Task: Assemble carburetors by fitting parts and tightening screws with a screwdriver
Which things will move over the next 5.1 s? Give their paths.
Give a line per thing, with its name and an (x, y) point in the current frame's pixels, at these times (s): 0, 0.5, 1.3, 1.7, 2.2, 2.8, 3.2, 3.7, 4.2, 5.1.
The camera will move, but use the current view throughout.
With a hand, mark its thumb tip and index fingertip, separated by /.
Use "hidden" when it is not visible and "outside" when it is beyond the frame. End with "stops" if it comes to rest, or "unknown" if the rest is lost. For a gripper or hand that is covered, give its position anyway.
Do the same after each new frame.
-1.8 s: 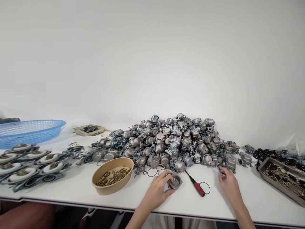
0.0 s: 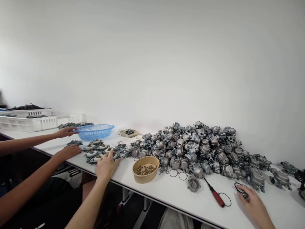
grey metal carburetor bowl cover: (193, 184) (193, 184) (195, 185) (195, 186) (198, 187) (200, 185) (206, 186) (206, 187) (198, 182) (200, 183)
carburetor body with white float: (113, 155) (117, 156) (182, 179) (180, 180) (182, 183) (185, 186) (185, 186) (185, 186) (187, 185) (190, 187)
left hand: (120, 154)/(115, 152) (122, 156)/(120, 153) (184, 185)/(183, 177) (184, 187)/(182, 179) (185, 192)/(185, 177) (188, 201)/(187, 178) (181, 199)/(187, 180) (185, 200)/(185, 180) (191, 197)/(185, 182) (189, 198)/(188, 180)
right hand: (238, 190)/(236, 188) (238, 190)/(236, 188) (195, 186)/(196, 176) (192, 189)/(194, 178) (196, 187)/(199, 180) (197, 187)/(201, 178) (203, 188)/(208, 180) (202, 189)/(207, 180) (195, 185)/(195, 176) (204, 180)/(202, 174)

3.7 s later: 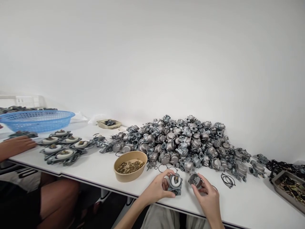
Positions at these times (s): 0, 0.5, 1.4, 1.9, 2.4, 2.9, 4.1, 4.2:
grey metal carburetor bowl cover: (195, 181) (187, 176) (190, 177) (189, 179) (191, 181) stops
carburetor body with white float: (175, 183) (177, 181) (180, 183) (181, 185) stops
left hand: (175, 197)/(175, 176) (181, 192)/(174, 177) (179, 193)/(179, 176) (179, 185)/(181, 177) (181, 177)/(183, 178) (180, 180)/(183, 179) stops
right hand: (193, 184)/(197, 175) (186, 181)/(186, 172) (195, 176)/(192, 169) (196, 175)/(191, 172) (197, 176)/(193, 173) (198, 176)/(195, 174) stops

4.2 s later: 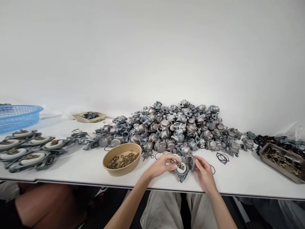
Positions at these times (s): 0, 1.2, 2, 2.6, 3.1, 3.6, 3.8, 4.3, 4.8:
grey metal carburetor bowl cover: (190, 163) (181, 159) stops
left hand: (179, 167)/(180, 164) (180, 181)/(182, 165) (181, 180)/(182, 166) (182, 180)/(182, 167) (180, 171)/(181, 165) (181, 171)/(181, 165) (181, 171)/(181, 166) (180, 174)/(179, 166) (179, 180)/(181, 168)
right hand: (196, 159)/(193, 156) (183, 171)/(183, 164) (182, 171)/(183, 167) (183, 174)/(180, 160) (184, 171)/(184, 160) (184, 171)/(182, 163) (184, 171)/(182, 163) (185, 172)/(182, 164) (188, 168)/(185, 165)

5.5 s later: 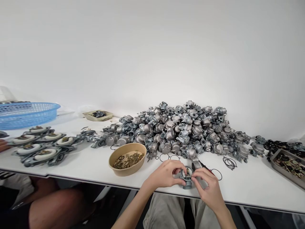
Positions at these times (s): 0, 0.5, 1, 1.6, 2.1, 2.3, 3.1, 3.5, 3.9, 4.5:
grey metal carburetor bowl cover: (196, 165) (196, 165) (196, 165) (196, 165) (196, 165) (196, 165) (196, 165) (196, 165) (197, 168) (200, 169)
left hand: (188, 187)/(185, 176) (189, 188)/(186, 177) (189, 188)/(187, 177) (189, 187)/(184, 177) (189, 184)/(186, 174) (189, 184)/(185, 174) (184, 178)/(185, 172) (185, 178)/(189, 169) (184, 179)/(190, 169) (188, 181)/(190, 167)
right hand: (194, 176)/(191, 179) (195, 176)/(191, 179) (196, 176)/(192, 181) (194, 175)/(189, 180) (195, 173)/(192, 176) (196, 173)/(192, 176) (188, 177)/(190, 173) (189, 175)/(190, 172) (201, 168)/(200, 165) (203, 164)/(201, 163)

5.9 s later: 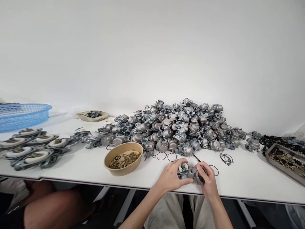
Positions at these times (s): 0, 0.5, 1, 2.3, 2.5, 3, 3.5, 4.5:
grey metal carburetor bowl cover: (198, 175) (199, 175) (199, 175) (197, 176) (197, 177) (197, 177) (197, 178) (194, 168)
right hand: (197, 164)/(196, 169) (196, 166)/(194, 169) (200, 166)/(197, 168) (197, 166)/(194, 170) (197, 166)/(194, 170) (198, 166)/(194, 169) (198, 168)/(193, 171) (193, 162)/(189, 162)

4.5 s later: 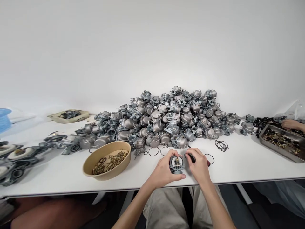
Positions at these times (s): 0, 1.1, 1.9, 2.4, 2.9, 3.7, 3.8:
grey metal carburetor bowl cover: (189, 159) hidden hidden hidden hidden (191, 166) (191, 166)
left hand: (183, 175)/(179, 158) (184, 172)/(183, 154) (184, 174)/(183, 150) stops
right hand: (188, 153)/(184, 154) (186, 163)/(182, 166) (186, 163)/(182, 166) (187, 162)/(183, 159) (181, 168)/(179, 157) (181, 169)/(182, 158) (181, 170)/(181, 158)

